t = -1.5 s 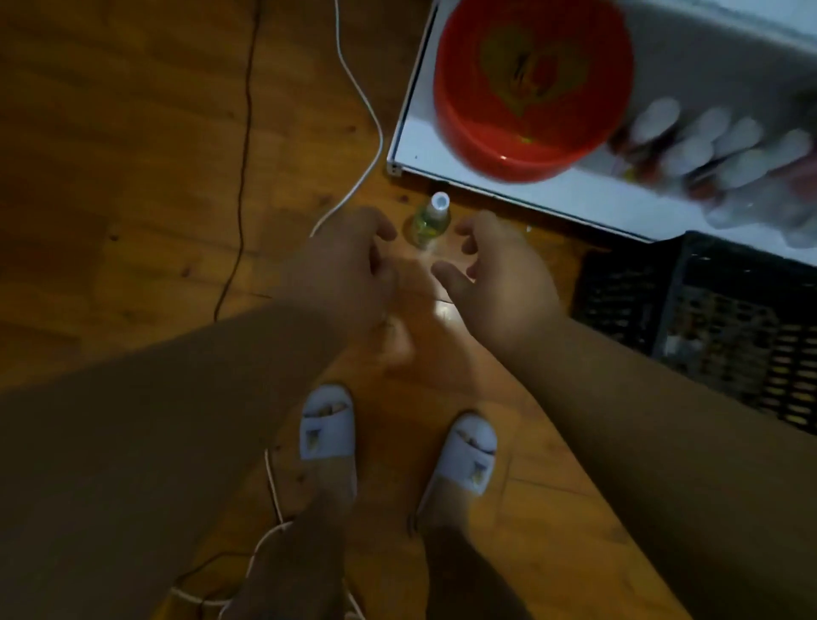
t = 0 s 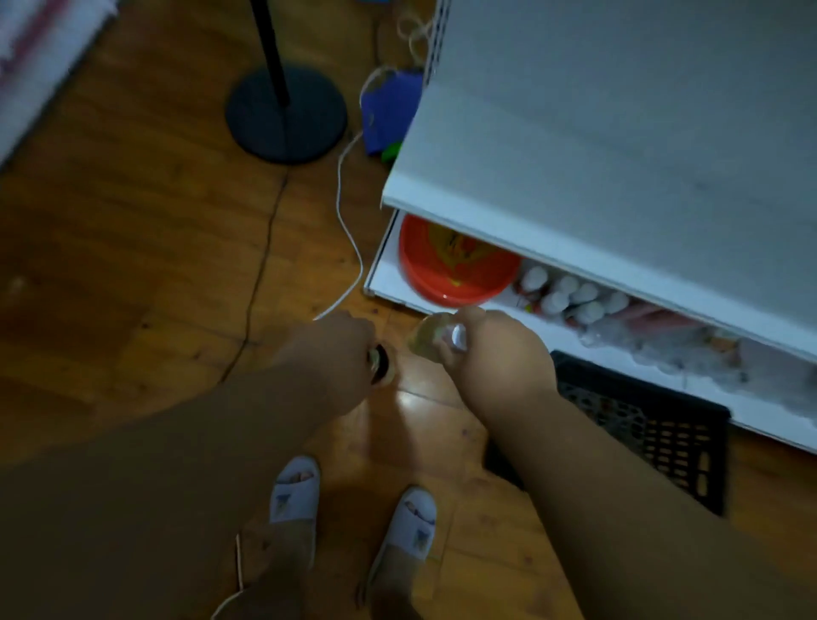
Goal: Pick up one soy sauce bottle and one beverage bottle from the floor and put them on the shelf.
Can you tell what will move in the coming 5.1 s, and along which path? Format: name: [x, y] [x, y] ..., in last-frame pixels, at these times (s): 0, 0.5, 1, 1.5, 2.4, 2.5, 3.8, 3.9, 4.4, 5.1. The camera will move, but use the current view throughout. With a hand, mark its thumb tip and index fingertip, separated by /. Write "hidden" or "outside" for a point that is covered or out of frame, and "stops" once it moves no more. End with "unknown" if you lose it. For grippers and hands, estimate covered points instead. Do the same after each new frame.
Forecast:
dark soy sauce bottle with red cap: [378, 363] hidden hidden hidden hidden hidden outside stops

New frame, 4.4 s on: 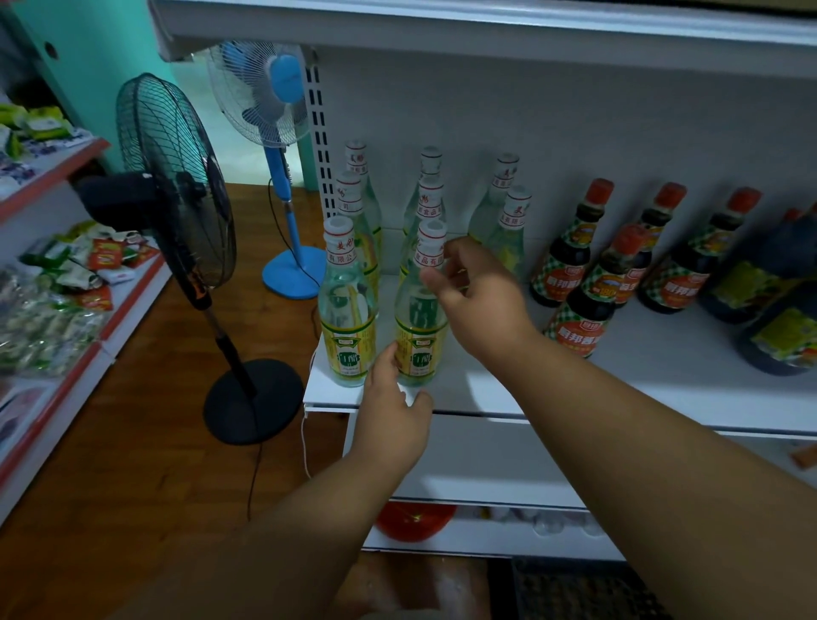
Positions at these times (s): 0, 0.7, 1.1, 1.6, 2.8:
left hand: [422, 393]/[396, 342] [432, 387]/[405, 348] [530, 381]/[528, 351] [576, 352]/[558, 313] [577, 347]/[565, 301]
right hand: [424, 267]/[436, 261] [433, 274]/[446, 257] [535, 315]/[537, 312] [634, 318]/[627, 301] [625, 307]/[616, 283]

